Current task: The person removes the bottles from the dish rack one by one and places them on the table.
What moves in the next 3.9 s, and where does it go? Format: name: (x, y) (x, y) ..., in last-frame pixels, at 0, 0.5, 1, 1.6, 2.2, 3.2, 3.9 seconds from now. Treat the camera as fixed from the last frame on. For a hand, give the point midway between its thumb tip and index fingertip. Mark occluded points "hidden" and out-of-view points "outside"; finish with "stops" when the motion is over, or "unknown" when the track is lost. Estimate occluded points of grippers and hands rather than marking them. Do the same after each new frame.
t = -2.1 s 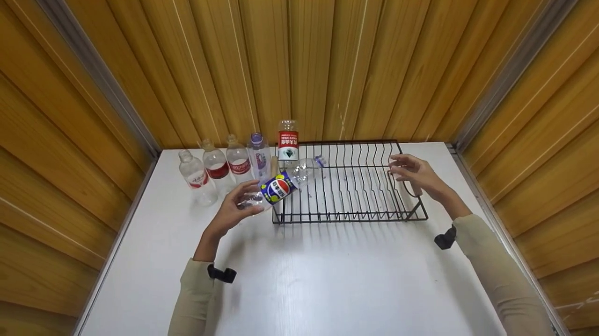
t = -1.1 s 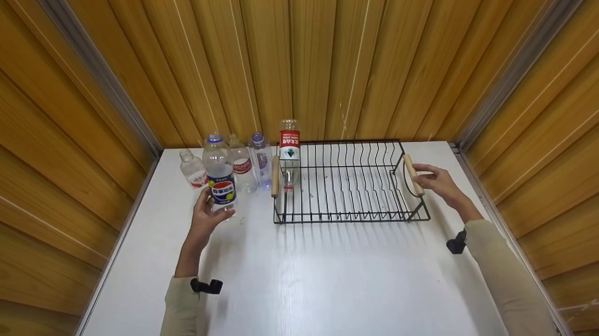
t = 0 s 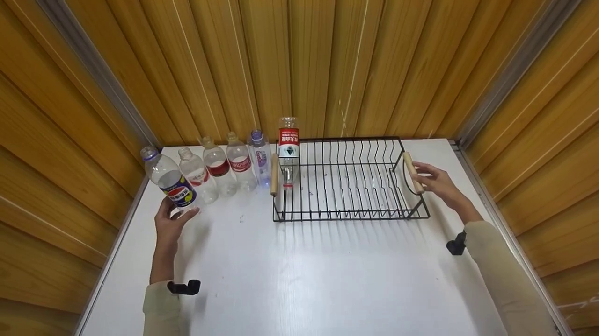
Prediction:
clear Pepsi bottle with blue label: (172, 183) (165, 192) (170, 187) (173, 182) stops
left hand: (191, 202) (185, 205) (186, 203) (187, 200) (174, 206) (258, 200) (283, 199)

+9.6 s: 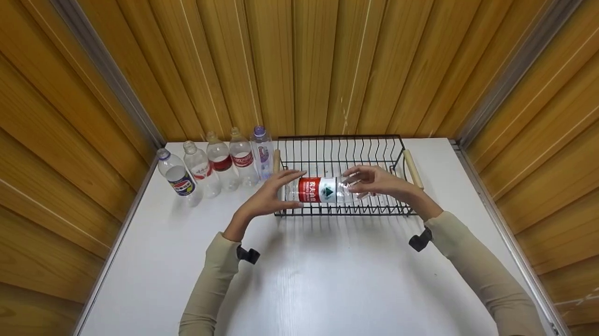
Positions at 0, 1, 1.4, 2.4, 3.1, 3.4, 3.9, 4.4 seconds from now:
clear water bottle with red and white mountain label: (328, 189) (305, 186) (283, 174) (217, 176) (167, 203) (148, 209) (146, 203) (155, 189)
left hand: (309, 192) (291, 194) (271, 186) (222, 195) (179, 220) (165, 221) (158, 215) (166, 202)
right hand: (353, 187) (398, 171) (415, 170) (420, 179) stops

